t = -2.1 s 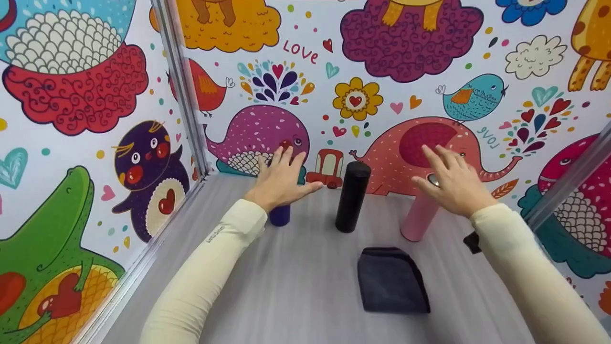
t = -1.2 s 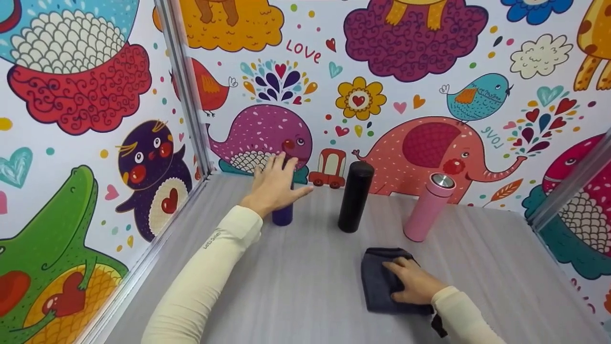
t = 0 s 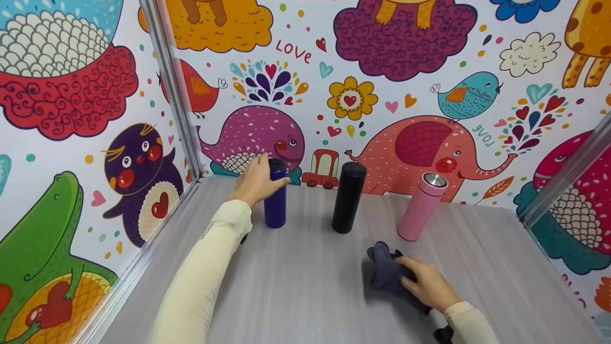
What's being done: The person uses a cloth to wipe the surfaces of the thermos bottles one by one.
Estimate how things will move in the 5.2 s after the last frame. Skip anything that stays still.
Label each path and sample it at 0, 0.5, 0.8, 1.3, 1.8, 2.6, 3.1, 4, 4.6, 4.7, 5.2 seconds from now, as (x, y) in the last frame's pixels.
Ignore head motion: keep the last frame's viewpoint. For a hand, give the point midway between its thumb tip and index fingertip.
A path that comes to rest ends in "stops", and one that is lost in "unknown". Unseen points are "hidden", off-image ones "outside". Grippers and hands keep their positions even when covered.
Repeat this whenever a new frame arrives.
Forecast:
dark blue-gray cloth: (390, 274) (403, 255) (411, 248) (413, 246) (418, 247) (378, 235) (361, 241) (352, 262) (358, 236) (358, 236) (353, 247)
blue thermos bottle: (276, 197) (281, 193) (283, 194) (298, 214) (331, 242) (340, 253) (341, 247) (336, 249) (335, 250) (336, 249) (335, 244)
left hand: (277, 170) (275, 171) (277, 175) (295, 190) (332, 218) (345, 232) (346, 230) (337, 234) (344, 231) stops
right hand: (395, 275) (412, 256) (421, 251) (424, 249) (428, 251) (384, 239) (360, 242) (350, 258) (358, 236) (358, 237) (353, 247)

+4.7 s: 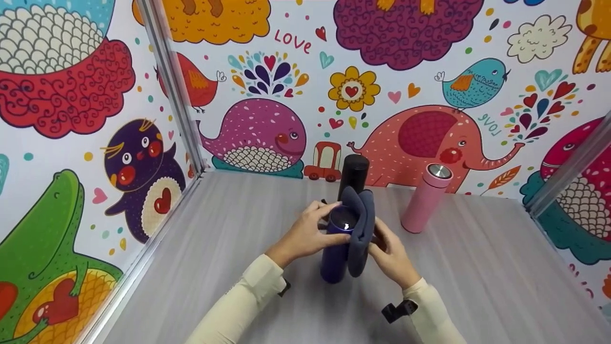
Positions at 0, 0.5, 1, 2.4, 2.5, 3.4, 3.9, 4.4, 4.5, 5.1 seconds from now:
dark blue-gray cloth: (361, 230) (356, 241) (351, 255) (363, 233) (361, 239) (358, 251) (364, 228) (362, 238) (360, 244) (355, 258)
right hand: (361, 230) (356, 240) (352, 253) (361, 235) (360, 239) (357, 247) (364, 230) (361, 238) (360, 243) (354, 256)

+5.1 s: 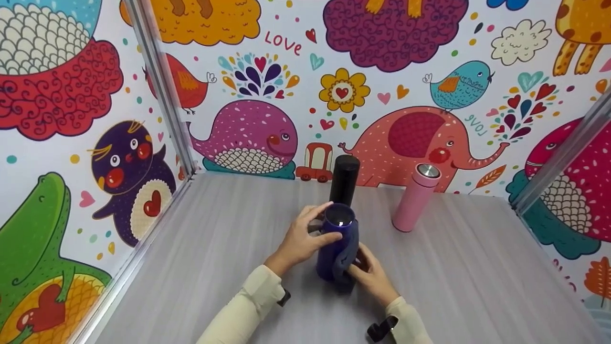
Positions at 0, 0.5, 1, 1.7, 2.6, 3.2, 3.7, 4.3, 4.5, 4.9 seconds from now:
dark blue-gray cloth: (347, 258) (350, 245) (358, 227) (346, 221) (352, 219) (340, 220) (342, 217) (359, 225) (371, 224) (390, 217)
blue thermos bottle: (331, 245) (331, 244) (331, 244) (329, 256) (330, 248) (328, 260) (329, 251) (331, 245) (330, 240) (320, 224)
left hand: (336, 222) (334, 224) (335, 224) (334, 225) (335, 224) (331, 228) (334, 225) (334, 224) (324, 219) (287, 208)
right hand: (346, 255) (350, 241) (360, 225) (348, 236) (355, 223) (341, 239) (343, 222) (369, 230) (383, 225) (403, 220)

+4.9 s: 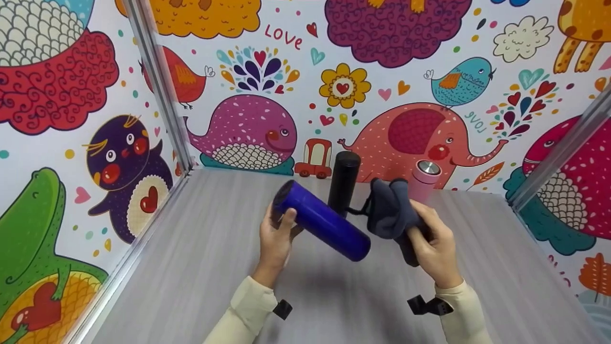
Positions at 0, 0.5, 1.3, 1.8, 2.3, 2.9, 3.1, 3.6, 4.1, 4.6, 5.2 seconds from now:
dark blue-gray cloth: (392, 214) (380, 220) (369, 241) (378, 215) (370, 233) (365, 235) (367, 224) (368, 223) (371, 240) (384, 249) (388, 251)
blue thermos bottle: (322, 221) (310, 210) (306, 205) (311, 208) (306, 206) (303, 203) (303, 206) (303, 206) (299, 201) (271, 167) (251, 165)
left hand: (289, 205) (265, 206) (262, 205) (266, 205) (262, 206) (259, 205) (259, 205) (259, 206) (254, 200) (236, 156) (243, 145)
right hand: (405, 217) (387, 221) (376, 243) (383, 218) (373, 233) (371, 236) (373, 226) (370, 223) (378, 241) (395, 249) (397, 252)

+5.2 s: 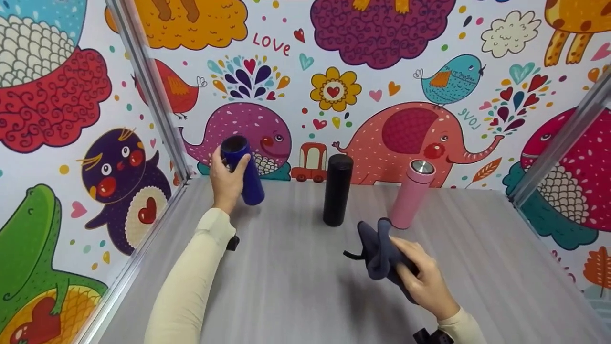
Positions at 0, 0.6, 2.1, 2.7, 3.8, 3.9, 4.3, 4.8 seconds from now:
dark blue-gray cloth: (382, 253) (382, 255) (380, 255) (379, 254) (389, 250) (389, 249) (387, 247) (384, 228)
blue thermos bottle: (244, 172) (246, 185) stops
black thermos bottle: (337, 190) (337, 190) (337, 190) (337, 190) (340, 193) (340, 195) (336, 223) (332, 234)
left hand: (235, 153) (238, 166) (246, 258) (293, 180) (345, 172) (344, 174) (339, 200) (336, 213)
right hand: (391, 254) (390, 256) (388, 256) (388, 255) (398, 251) (398, 250) (396, 246) (394, 229)

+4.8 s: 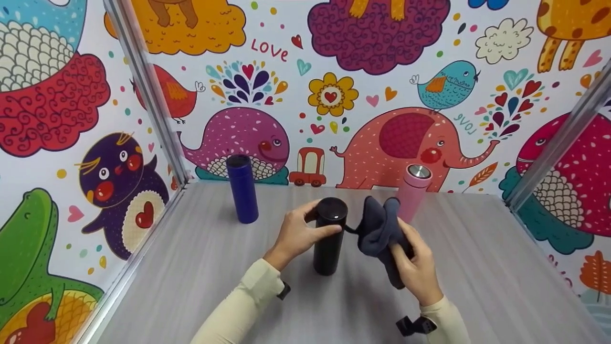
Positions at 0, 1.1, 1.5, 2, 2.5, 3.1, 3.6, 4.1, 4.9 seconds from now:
dark blue-gray cloth: (381, 232) (347, 245) (344, 258) (347, 246) (351, 217) (350, 237) (347, 260) (350, 248) (353, 216)
right hand: (390, 233) (349, 240) (345, 252) (347, 238) (354, 211) (350, 230) (345, 252) (349, 237) (356, 210)

